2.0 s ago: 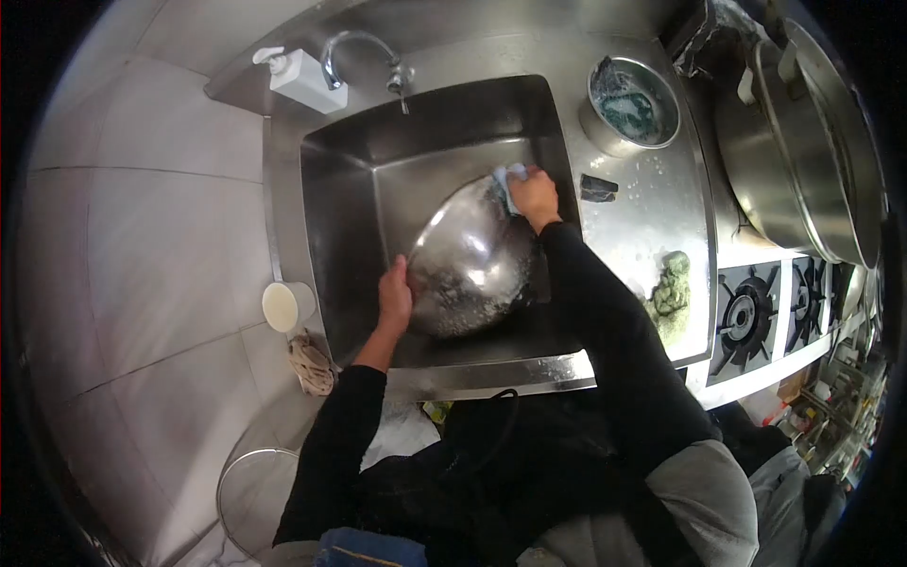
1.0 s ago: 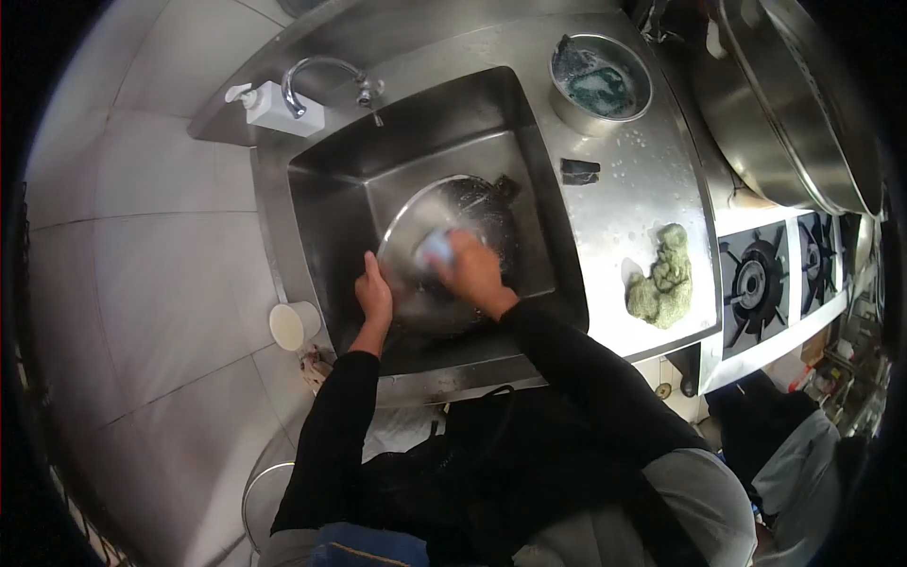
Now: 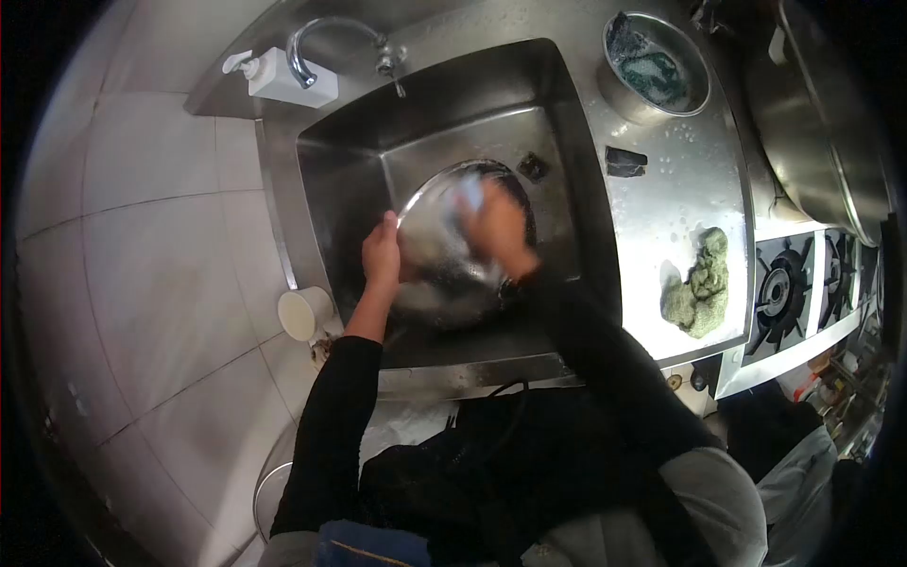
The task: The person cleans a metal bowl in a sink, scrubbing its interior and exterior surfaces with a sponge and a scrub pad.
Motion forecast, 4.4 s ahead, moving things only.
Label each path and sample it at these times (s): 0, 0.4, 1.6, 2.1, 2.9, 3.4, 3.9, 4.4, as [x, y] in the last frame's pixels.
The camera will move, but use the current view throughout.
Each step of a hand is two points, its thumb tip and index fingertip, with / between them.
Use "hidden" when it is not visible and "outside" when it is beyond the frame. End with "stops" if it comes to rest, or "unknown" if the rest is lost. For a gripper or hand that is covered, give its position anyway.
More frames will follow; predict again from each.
domed steel lid with black knob: [461, 247] [458, 245] [472, 249] [465, 249] [474, 249] [489, 244] [472, 243] [454, 246]
light blue sponge: [471, 197] [481, 217] [537, 202] [492, 201] [415, 250] [452, 197] [534, 205] [487, 190]
left hand: [389, 216]/[401, 230] [380, 221]/[396, 232] [391, 237]/[411, 256] [392, 248]/[410, 260] [399, 250]/[420, 255] [409, 279]/[429, 294] [414, 192]/[415, 220] [380, 215]/[397, 226]
right hand: [461, 195]/[479, 193] [475, 222]/[493, 219] [520, 199]/[539, 203] [476, 214]/[503, 205] [423, 248]/[438, 216] [464, 188]/[488, 170] [527, 210]/[536, 216] [478, 200]/[498, 194]

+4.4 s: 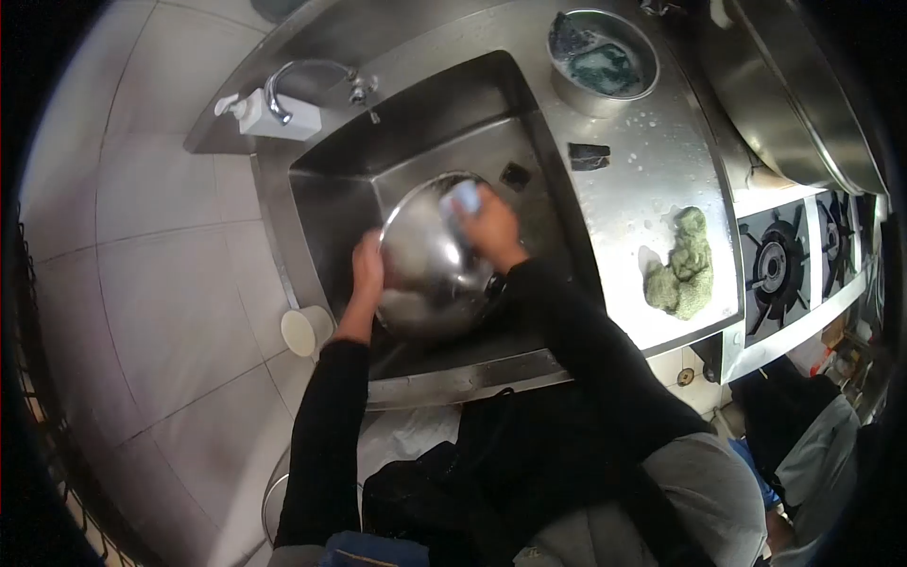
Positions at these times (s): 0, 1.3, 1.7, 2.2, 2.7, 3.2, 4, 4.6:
domed steel lid with black knob: [439, 257] [436, 250] [446, 246] [458, 254] [459, 255] [451, 255] [433, 258] [435, 259]
light blue sponge: [462, 200] [478, 223] [414, 252] [499, 179] [425, 205] [394, 228] [499, 224] [441, 247]
left hand: [368, 233]/[385, 242] [363, 237]/[380, 243] [373, 222]/[386, 235] [384, 236]/[399, 249] [382, 239]/[404, 248] [375, 246]/[387, 258] [353, 242]/[374, 255] [358, 259]/[383, 273]
right hand: [453, 210]/[474, 203] [472, 226]/[484, 231] [430, 234]/[451, 223] [476, 179]/[493, 181] [426, 218]/[439, 203] [414, 215]/[426, 203] [492, 224]/[507, 230] [443, 251]/[464, 246]

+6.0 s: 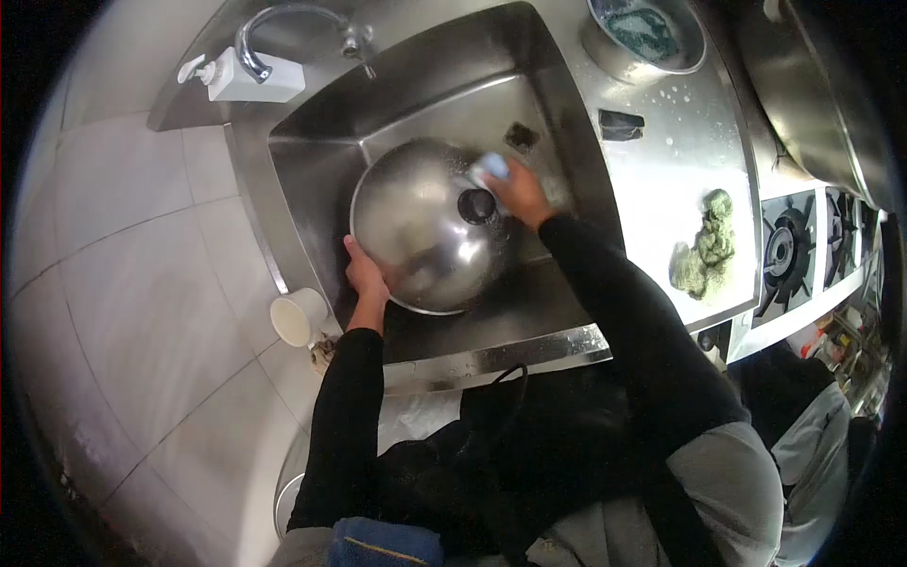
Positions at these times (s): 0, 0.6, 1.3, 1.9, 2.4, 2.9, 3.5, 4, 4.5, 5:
domed steel lid with black knob: [431, 225] [436, 222] [439, 222] [439, 222] [435, 226] [436, 227] [437, 227] [440, 218] [463, 222] [465, 228]
light blue sponge: [490, 169] [424, 245] [483, 181] [493, 257] [463, 232] [500, 238] [442, 261] [456, 176] [447, 211] [478, 129]
left hand: [345, 237]/[372, 247] [351, 231]/[371, 240] [350, 216]/[369, 235] [352, 215]/[369, 235] [352, 240]/[375, 249] [350, 244]/[375, 253] [352, 247]/[374, 255] [357, 206]/[374, 211] [376, 224]/[399, 237] [384, 233]/[404, 247]
right hand: [487, 184]/[498, 173] [443, 230]/[429, 216] [484, 198]/[479, 179] [490, 240]/[504, 246] [465, 228]/[469, 236] [489, 232]/[499, 239] [445, 264]/[458, 248] [447, 189]/[469, 174] [457, 200]/[469, 184] [465, 147]/[477, 120]

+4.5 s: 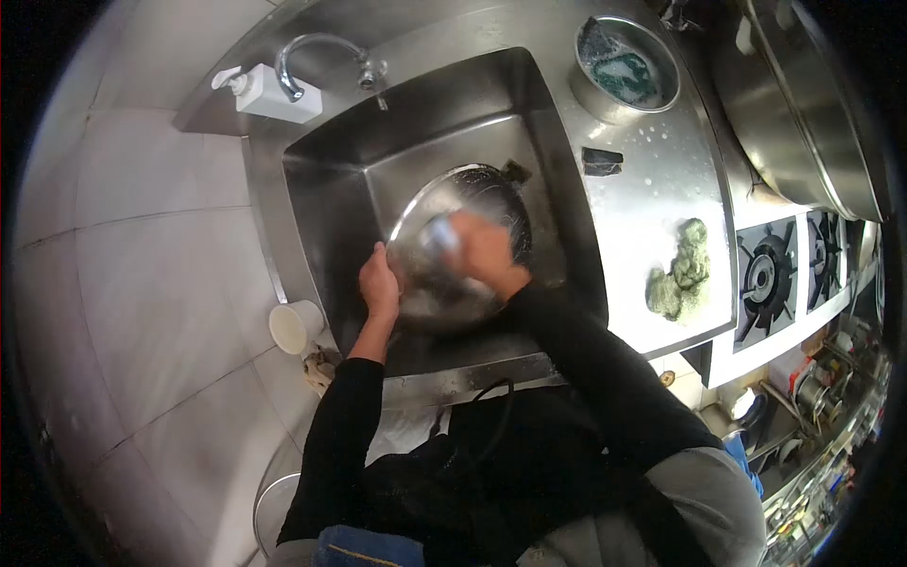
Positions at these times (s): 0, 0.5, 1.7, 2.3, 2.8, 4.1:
light blue sponge: [442, 235] [475, 163] [524, 194] [457, 239] [469, 212] [600, 20]
left hand: [377, 244]/[397, 258] [384, 252]/[402, 267] [377, 277]/[399, 277] [381, 213]/[385, 235] [369, 209]/[381, 229] [391, 237]/[402, 248]
right hand: [452, 225]/[464, 212] [462, 179]/[474, 155] [515, 193]/[523, 190] [452, 257]/[460, 234] [463, 219]/[472, 196] [604, 53]/[596, 33]

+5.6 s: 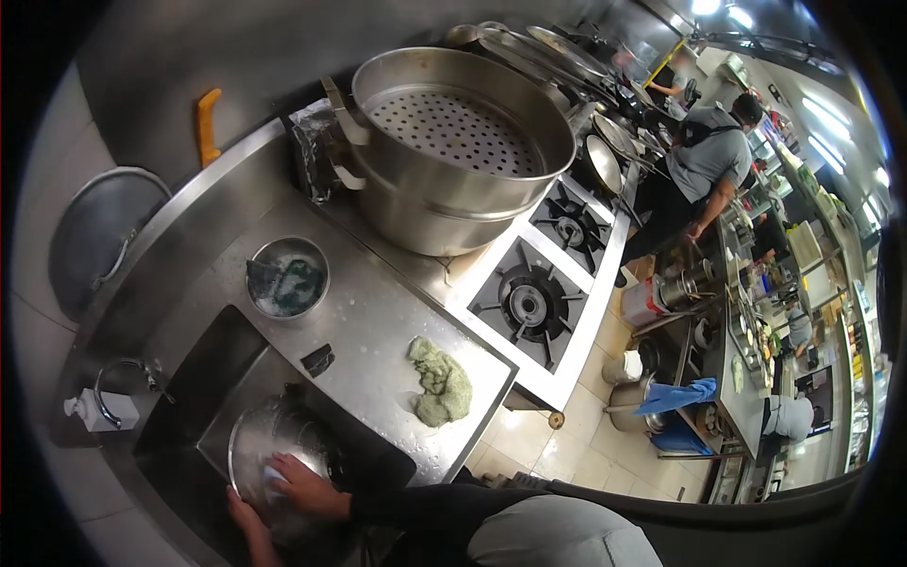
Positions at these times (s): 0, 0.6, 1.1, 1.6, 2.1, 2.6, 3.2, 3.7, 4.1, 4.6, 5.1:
domed steel lid with black knob: [285, 462] [288, 465] [285, 476] [291, 476] [283, 480] [285, 483] [283, 483] [288, 484] [288, 480] [286, 475] [273, 478]
light blue sponge: [274, 479] [274, 398] [261, 435] [250, 474] [284, 408] [272, 453] [269, 410] [253, 434] [250, 461] [248, 502] [264, 522]
left hand: [226, 486]/[242, 484] [240, 492]/[250, 488] [241, 489]/[256, 489] [241, 492]/[257, 493] [239, 515]/[253, 510] [227, 489]/[245, 503] [232, 499]/[256, 516] [238, 501]/[265, 514] [240, 501]/[261, 510] [237, 509]/[262, 518] [217, 475]/[232, 490]
right hand: [277, 467]/[274, 450] [268, 418]/[270, 404] [255, 460]/[247, 443] [251, 464]/[244, 452] [279, 417]/[282, 408] [278, 463]/[274, 450] [268, 431]/[267, 417] [256, 452]/[253, 433] [258, 468]/[250, 451] [255, 492]/[244, 476] [280, 513]/[261, 498]

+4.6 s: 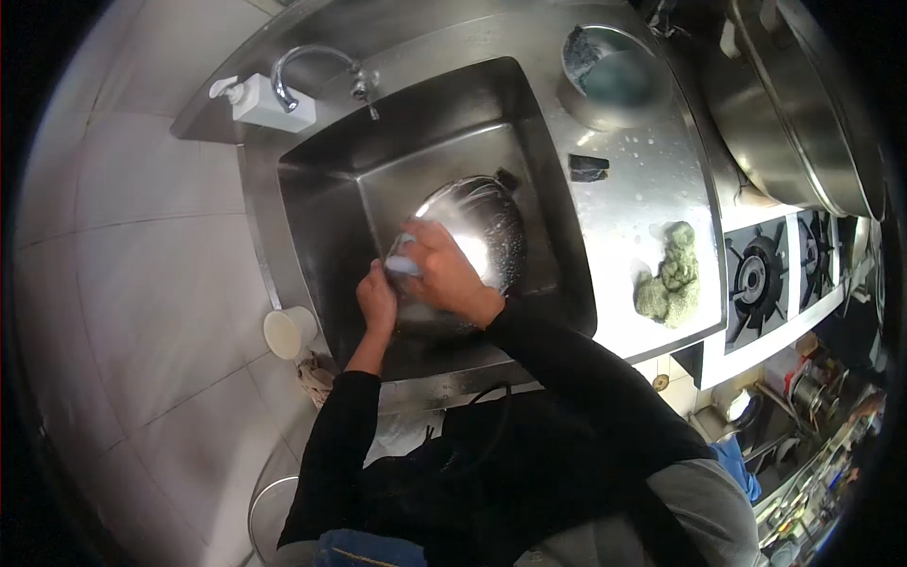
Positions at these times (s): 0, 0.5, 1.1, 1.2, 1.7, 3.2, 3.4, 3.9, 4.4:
domed steel lid with black knob: [456, 255] [441, 250] [451, 260] [452, 259] [455, 261] [454, 259] [451, 264] [450, 257] [425, 255]
light blue sponge: [401, 262] [397, 290] [505, 194] [441, 233] [439, 226] [419, 248] [466, 197] [513, 200] [472, 208]
left hand: [374, 260]/[393, 283] [376, 216]/[378, 238] [379, 235]/[387, 256] [380, 237]/[389, 259] [374, 248]/[396, 259] [380, 248]/[395, 262] [380, 256]/[397, 269] [368, 283]/[387, 281] [350, 225]/[361, 251]
right hand: [418, 256]/[419, 232] [421, 290]/[414, 264] [484, 203]/[494, 199] [441, 244]/[449, 223] [442, 223]/[450, 202] [437, 254]/[432, 232] [461, 215]/[465, 202] [500, 200]/[504, 198] [453, 228]/[471, 215]

